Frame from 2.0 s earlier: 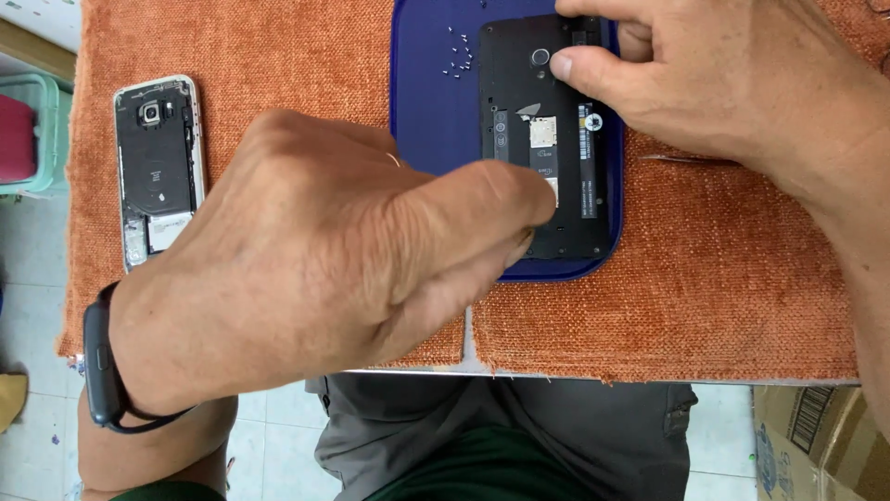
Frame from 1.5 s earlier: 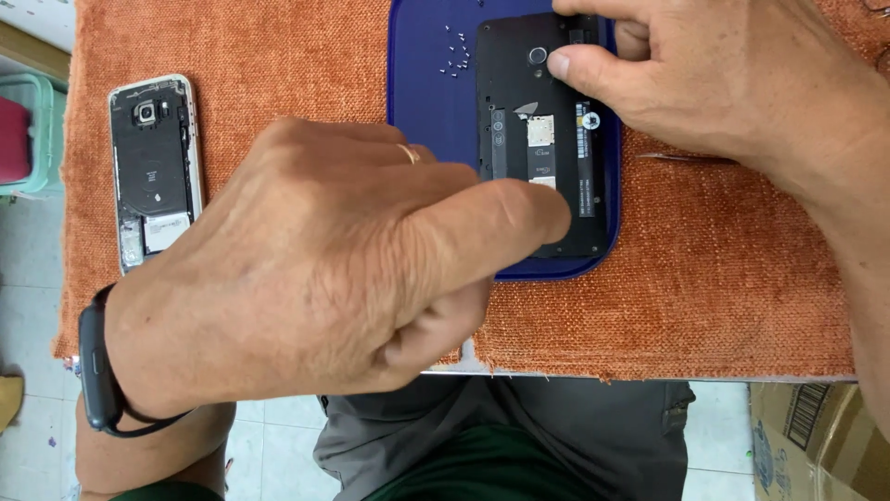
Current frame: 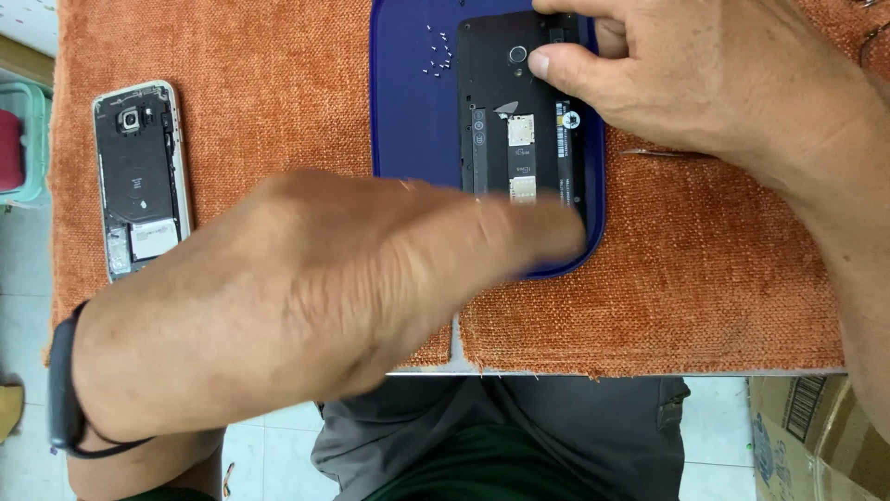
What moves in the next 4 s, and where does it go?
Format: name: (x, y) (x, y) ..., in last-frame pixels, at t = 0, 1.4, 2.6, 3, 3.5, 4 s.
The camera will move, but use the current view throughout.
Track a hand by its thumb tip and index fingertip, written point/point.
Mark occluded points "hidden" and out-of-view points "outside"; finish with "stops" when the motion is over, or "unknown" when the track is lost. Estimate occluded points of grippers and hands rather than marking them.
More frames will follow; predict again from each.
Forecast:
left hand: (450, 257)/(539, 213) (484, 237)/(510, 191) (387, 239)/(466, 256) (448, 256)/(546, 248) (492, 252)/(519, 166) (484, 257)/(499, 179)
right hand: (549, 58)/(581, 64) (558, 57)/(568, 68) (551, 54)/(581, 65) (556, 55)/(558, 62) (550, 57)/(577, 74) (552, 53)/(548, 58)

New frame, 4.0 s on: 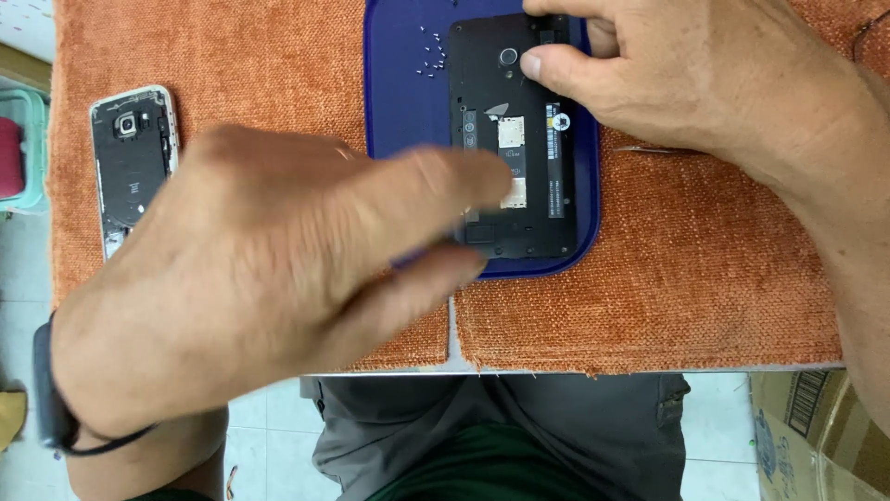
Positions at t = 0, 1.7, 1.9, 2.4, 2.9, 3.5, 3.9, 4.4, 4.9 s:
left hand: (476, 256)/(489, 179) (470, 229)/(486, 196) (464, 239)/(482, 189) (468, 249)/(488, 199) (472, 253)/(493, 177) (483, 247)/(505, 175) (497, 249)/(518, 183) (492, 239)/(526, 178) (493, 263)/(532, 189)
right hand: (544, 53)/(540, 59) (542, 37)/(626, 67) (540, 50)/(617, 71) (533, 70)/(576, 62) (525, 95)/(552, 81) (524, 90)/(557, 79) (505, 108)/(567, 62) (508, 109)/(574, 73) (513, 109)/(581, 76)

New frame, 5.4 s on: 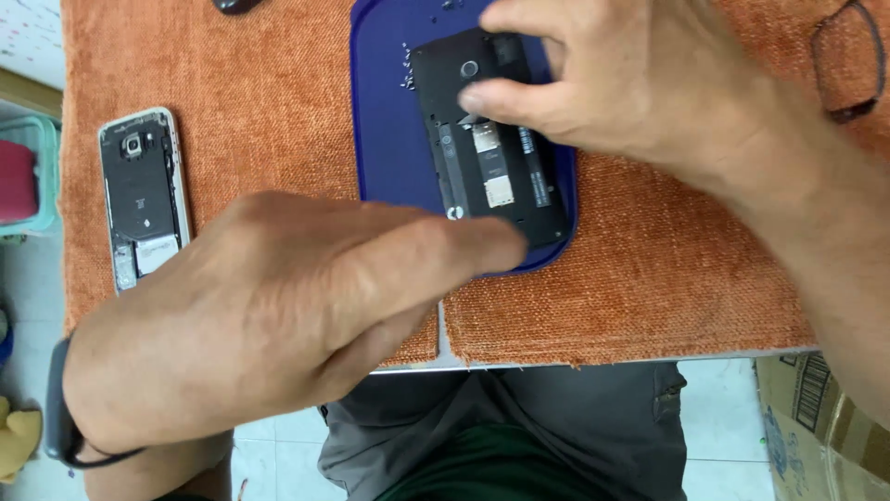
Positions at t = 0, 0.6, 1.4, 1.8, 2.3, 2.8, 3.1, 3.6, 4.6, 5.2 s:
black smartphone with back cover off: (489, 141) (487, 152) (477, 119) (477, 123) (479, 118) (475, 119) stops
small brass-colored screwdriver: hidden hidden (366, 204) hidden hidden hidden hidden hidden (368, 212) (348, 210)
left hand: (436, 265)/(503, 237) (456, 246)/(471, 187) (436, 195)/(427, 139) (400, 194)/(434, 160) (386, 205)/(446, 196) (384, 196)/(434, 181) (374, 217)/(442, 199) (348, 227)/(443, 207) (388, 218)/(420, 147) (402, 225)/(406, 156)
right hand: (471, 96)/(510, 51) (452, 131)/(497, 88) (489, 198)/(484, 44) (491, 92)/(533, 54) (500, 91)/(506, 17) (503, 97)/(507, 17) (501, 97)/(509, 19) (500, 95)/(510, 24) (501, 94)/(511, 33) (498, 90)/(502, 30)

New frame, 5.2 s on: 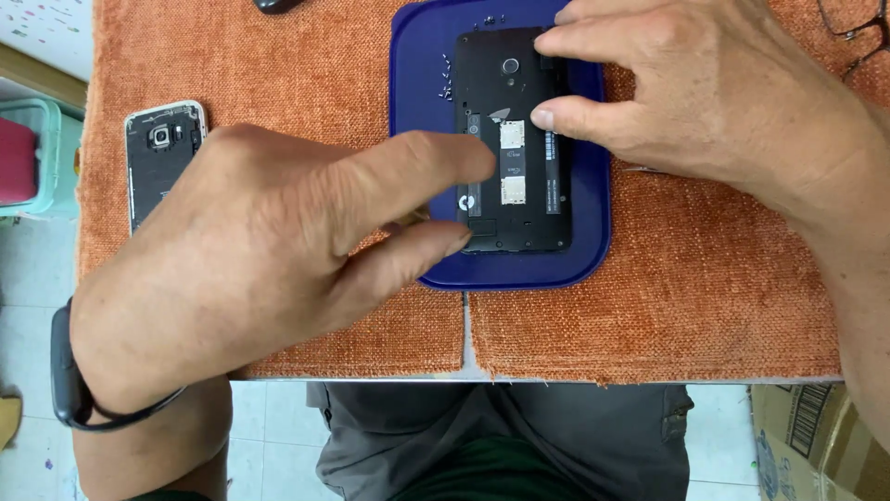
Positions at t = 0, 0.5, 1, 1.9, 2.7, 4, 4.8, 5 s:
black smartphone with back cover off: (513, 139) (513, 139) (531, 158) stops
small brass-colored screwdriver: (406, 218) (403, 211) (431, 234) (405, 231) (384, 4) (269, 31) (389, 170) (444, 200)
left hand: (457, 236)/(470, 169) (445, 235)/(473, 160) (451, 252)/(497, 193) (462, 237)/(474, 193) outside outside (449, 172)/(461, 97) (486, 220)/(517, 158)
right hand: (542, 106)/(549, 48) (505, 156)/(494, 63) (520, 145)/(516, 72) (523, 140)/(519, 75) (521, 49)/outside outside/(581, 29) (558, 71)/(630, 109) (560, 71)/(624, 102)

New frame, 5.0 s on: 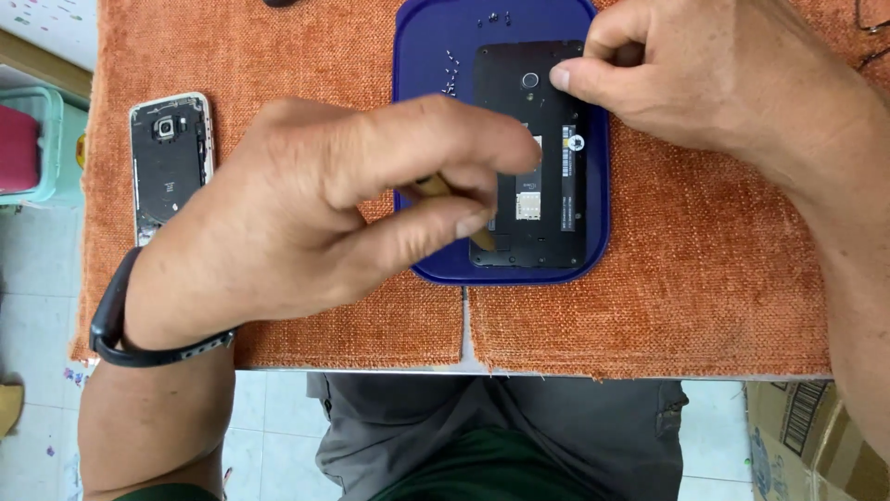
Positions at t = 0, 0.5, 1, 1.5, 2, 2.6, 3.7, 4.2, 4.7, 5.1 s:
small brass-colored screwdriver: (445, 198) (470, 212) hidden hidden hidden hidden hidden hidden hidden hidden
left hand: (486, 218)/(516, 158) (509, 235)/(555, 182) (515, 250)/(575, 201) (432, 271)/(581, 227) (487, 230)/(577, 213) (506, 254)/(640, 238) (511, 234)/(573, 216) (489, 243)/(630, 229) (543, 230)/(639, 160) (567, 238)/(646, 160)
right hand: (562, 70)/(625, 102) (563, 70)/(629, 109) (564, 70)/(630, 113) (569, 70)/(613, 109) (566, 64)/(618, 95) (563, 67)/(631, 99) (559, 68)/(622, 102) (561, 66)/(623, 105) (561, 67)/(613, 103) (558, 65)/(603, 102)

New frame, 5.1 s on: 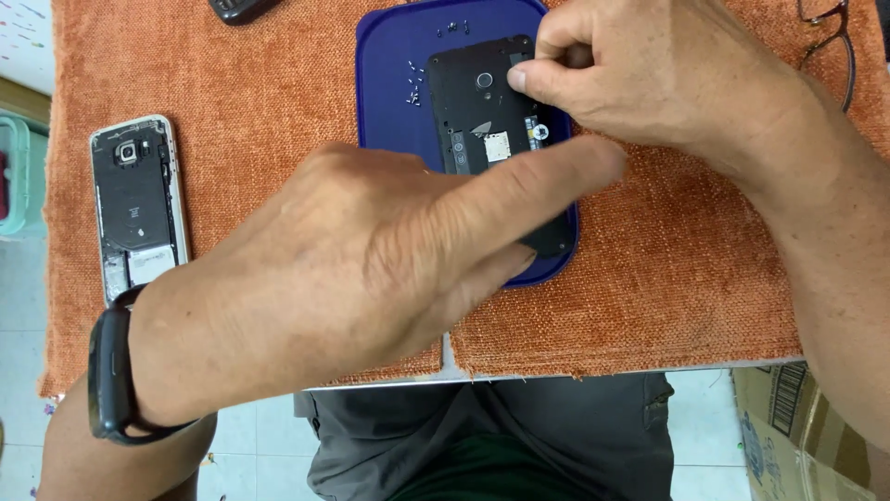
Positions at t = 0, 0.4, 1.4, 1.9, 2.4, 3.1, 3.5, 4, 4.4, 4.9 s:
left hand: (528, 241)/(594, 160) (495, 233)/(588, 178) (465, 245)/(594, 226) (550, 229)/(580, 190) (484, 198)/(537, 216) (447, 207)/(502, 239) (437, 245)/(556, 233) (460, 233)/(531, 210) (464, 229)/(521, 181) (466, 230)/(539, 189)
right hand: (517, 69)/(564, 104) (519, 70)/(569, 103) (520, 71)/(570, 102) (517, 71)/(567, 103) (520, 73)/(576, 104) (522, 75)/(565, 104) (517, 75)/(568, 108) (517, 84)/(595, 112) (509, 90)/(587, 121) (511, 94)/(583, 120)

